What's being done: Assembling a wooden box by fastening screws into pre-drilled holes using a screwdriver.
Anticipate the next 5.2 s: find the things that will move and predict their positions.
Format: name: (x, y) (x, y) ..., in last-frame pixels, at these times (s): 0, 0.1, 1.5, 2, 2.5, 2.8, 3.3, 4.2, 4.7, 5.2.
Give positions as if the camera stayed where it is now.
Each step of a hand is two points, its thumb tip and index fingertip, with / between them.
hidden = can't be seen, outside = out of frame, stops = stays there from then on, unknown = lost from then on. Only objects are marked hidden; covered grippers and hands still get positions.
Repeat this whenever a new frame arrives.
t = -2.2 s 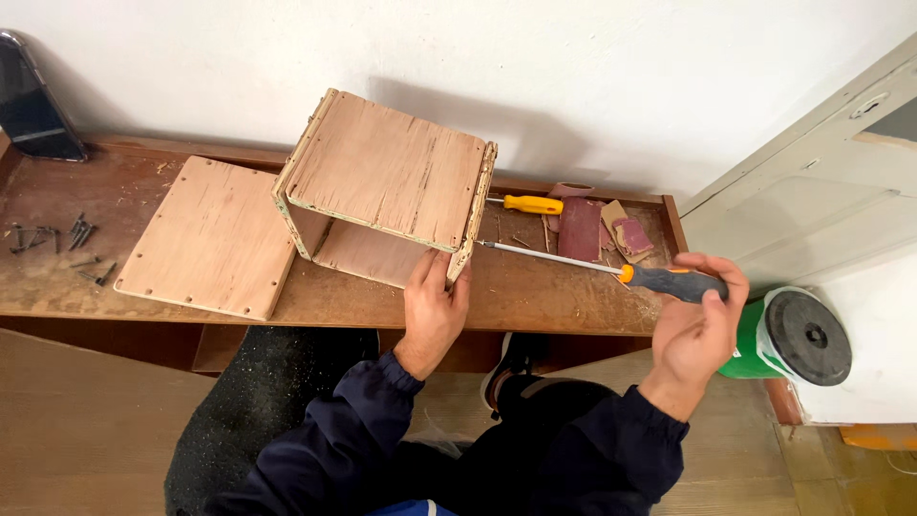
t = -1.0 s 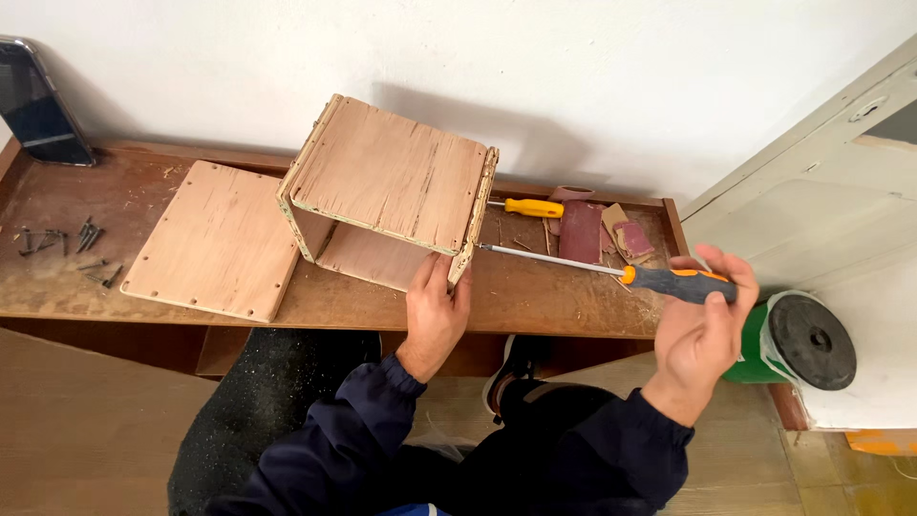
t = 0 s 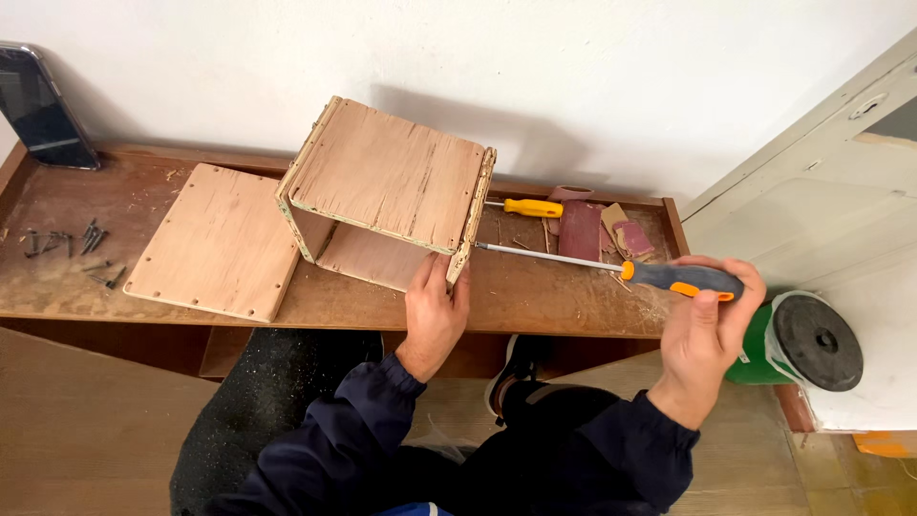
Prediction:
gray and orange screwdriver: (630, 271) (628, 276) (628, 275) (625, 281) (628, 282) (626, 280) (683, 308) (674, 303) (670, 300) (664, 294)
small screw: (519, 244) (519, 244) (519, 244) (519, 244) (519, 244) (519, 244) (519, 244) (542, 258) (537, 260) (534, 259)
left hand: (462, 266)/(459, 249) (462, 266)/(459, 249) (464, 268)/(458, 252) (463, 266)/(458, 252) (465, 268)/(459, 252) (465, 269)/(459, 253) (522, 318)/(534, 305) (543, 255)/(544, 249) (532, 254)/(537, 252) (531, 257)/(533, 255)
right hand: (707, 299)/(722, 268) (711, 299)/(715, 274) (734, 297)/(736, 260) (750, 298)/(718, 274) (751, 298)/(722, 277) (728, 297)/(726, 272) (772, 306)/(755, 307) (760, 315)/(744, 313) (763, 308)/(753, 310) (759, 295)/(737, 302)

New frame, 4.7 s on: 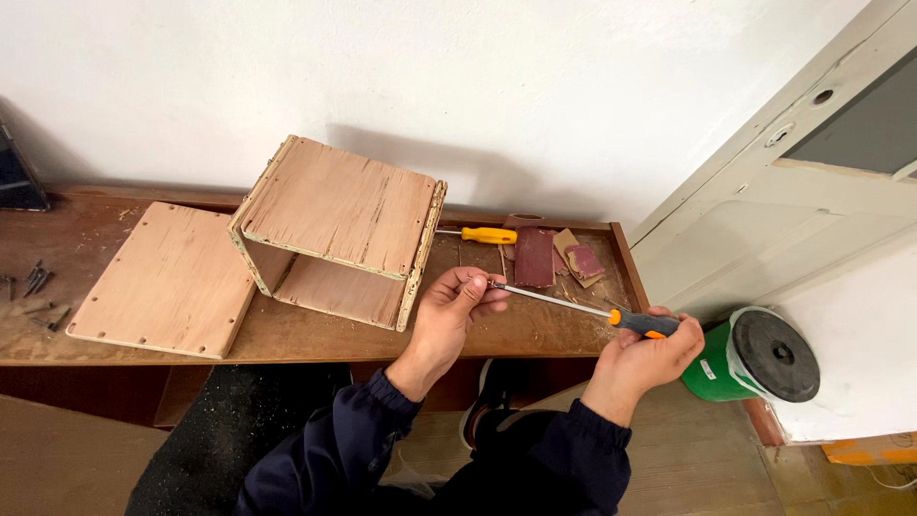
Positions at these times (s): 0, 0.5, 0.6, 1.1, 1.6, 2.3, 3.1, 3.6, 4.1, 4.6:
gray and orange screwdriver: (613, 317) (607, 311) (610, 312) (614, 313) (588, 291) (573, 286) stops
small screw: (486, 284) (482, 282) (482, 281) (479, 268) (448, 236) (442, 238) (446, 235) (446, 233) (451, 225) (451, 233)
left hand: (480, 278)/(486, 277) (480, 281)/(482, 279) (476, 279)/(480, 278) (471, 267)/(478, 265) (456, 243)/(478, 237) (440, 251)/(472, 241) (431, 266)/(408, 232) (439, 265)/(406, 233) stops
right hand: (694, 319)/(687, 322) (690, 307)/(673, 314) (698, 312)/(684, 319) (712, 321)/(702, 327) (678, 305)/(670, 311) (660, 295)/(650, 300) (665, 297)/(661, 300) (666, 296)/(663, 299) (662, 292)/(660, 295) (655, 295)/(656, 300)

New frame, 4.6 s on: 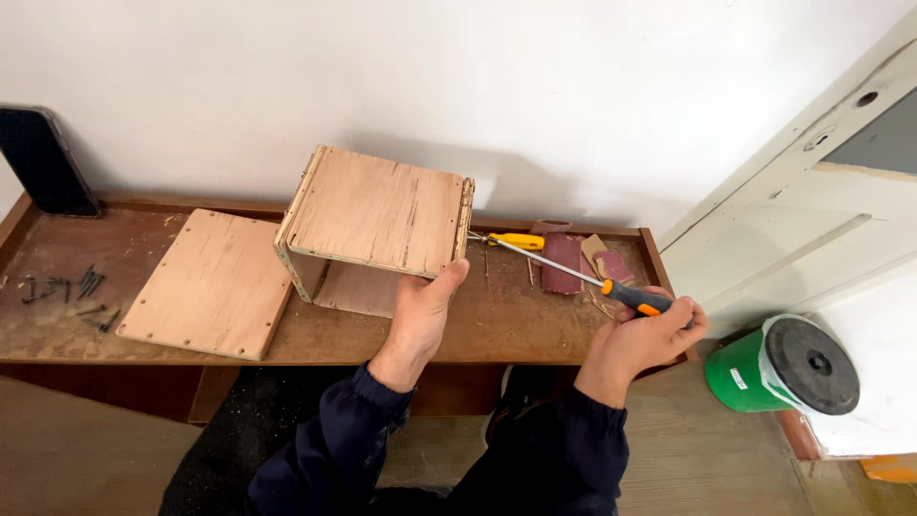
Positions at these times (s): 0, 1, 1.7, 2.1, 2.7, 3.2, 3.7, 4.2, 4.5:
gray and orange screwdriver: (606, 287) (605, 287) (602, 287) (606, 288) (606, 286) (613, 299) (632, 311) (640, 319) (645, 328)
small screw: (479, 238) (477, 238) (476, 240) (478, 239) (486, 240) (495, 258) (507, 275) (506, 288) (506, 303)
left hand: (470, 265)/(437, 233) (471, 265)/(435, 230) (471, 262)/(437, 229) (469, 261)/(435, 226) (460, 288)/(433, 276) (489, 272)/(513, 254) (504, 281)/(513, 275) (504, 293)/(510, 286) (504, 305)/(512, 298)
right hand: (688, 302)/(690, 307) (681, 299)/(682, 305) (678, 296)/(679, 303) (682, 301)/(686, 307) (680, 298)/(676, 306) (685, 304)/(683, 312) (706, 315)/(706, 321) (719, 321)/(721, 328) (736, 328)/(737, 332)

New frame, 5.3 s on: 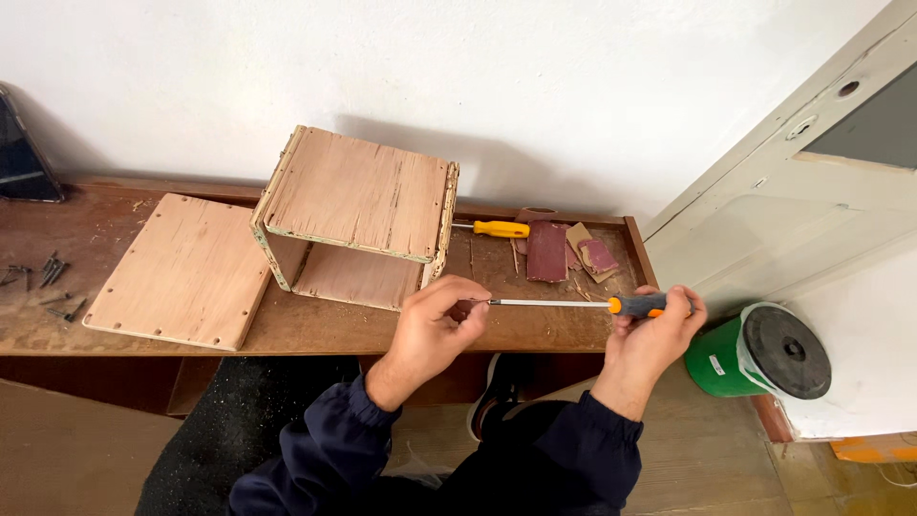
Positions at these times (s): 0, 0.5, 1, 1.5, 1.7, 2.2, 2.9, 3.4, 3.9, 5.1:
gray and orange screwdriver: (613, 305) (588, 291) (598, 287) (594, 279) (592, 276) (598, 281) (595, 271) (599, 266) (600, 265) (613, 259)
small screw: (477, 301) (474, 278) (497, 248) (472, 226) (471, 226) (472, 230) (466, 224) stops
left hand: (488, 305)/(492, 302) (489, 303)/(483, 272) (489, 242)/(435, 215) (451, 285)/(449, 268) (453, 292)/(453, 277) (453, 286)/(451, 281) (454, 285)/(454, 278) (452, 285)/(454, 278) (452, 282)/(452, 275) (453, 279)/(436, 290)
right hand: (682, 287)/(686, 293) (638, 279)/(636, 287) (645, 284)/(645, 290) (650, 283)/(655, 294) (651, 282)/(656, 292) (658, 283)/(666, 293) (664, 271)/(669, 283) (678, 279)/(680, 277) (685, 278)/(683, 268) (698, 287)/(708, 258)

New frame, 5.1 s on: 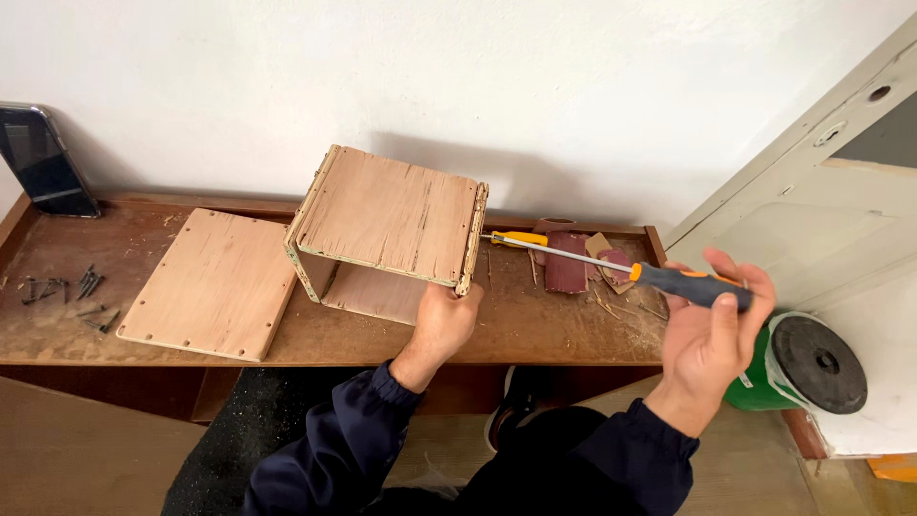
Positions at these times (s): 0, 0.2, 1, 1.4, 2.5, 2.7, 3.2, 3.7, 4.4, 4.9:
gray and orange screwdriver: (636, 272) (634, 271) (642, 256) (638, 253) (638, 258) (630, 270) (629, 270) (630, 271) (632, 261) (628, 263)
left hand: (473, 291)/(456, 303) (472, 293)/(455, 304) (472, 295)/(456, 306) (474, 295)/(456, 306) (466, 307)/(471, 298) stops
right hand: (727, 301)/(737, 271) (734, 267)/(714, 277) (733, 272)/(738, 242) (747, 256)/(725, 246) (739, 268)/(751, 236) (734, 264)/(723, 256) (736, 257)/(706, 266) (728, 260)/(707, 262) (716, 280)/(744, 245) (714, 274)/(724, 250)

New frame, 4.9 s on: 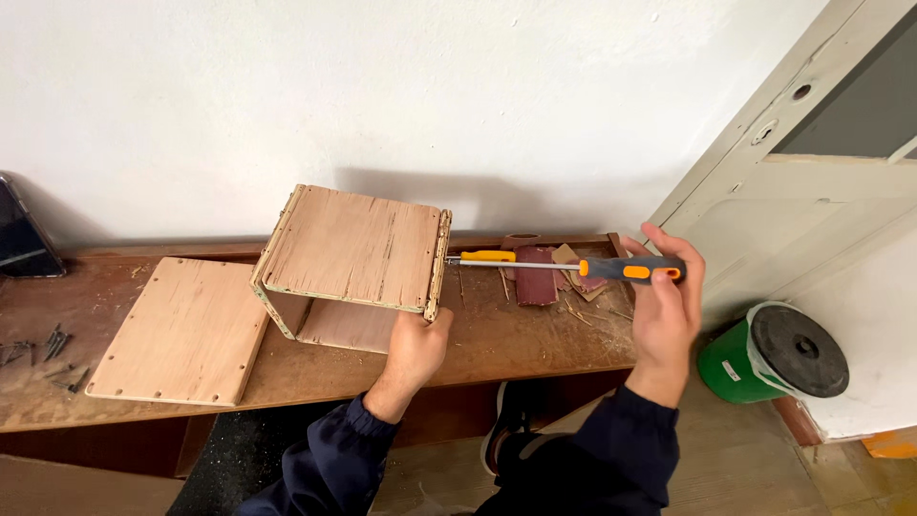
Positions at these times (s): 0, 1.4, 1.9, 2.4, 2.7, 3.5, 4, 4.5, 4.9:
right hand: (661, 270)/(667, 246) (666, 256)/(658, 250) (669, 270)/(662, 252) (669, 273)/(668, 248) (667, 255)/(640, 267) (670, 270)/(663, 250) (674, 260)/(649, 270) (671, 275)/(670, 244) (663, 268)/(667, 248)

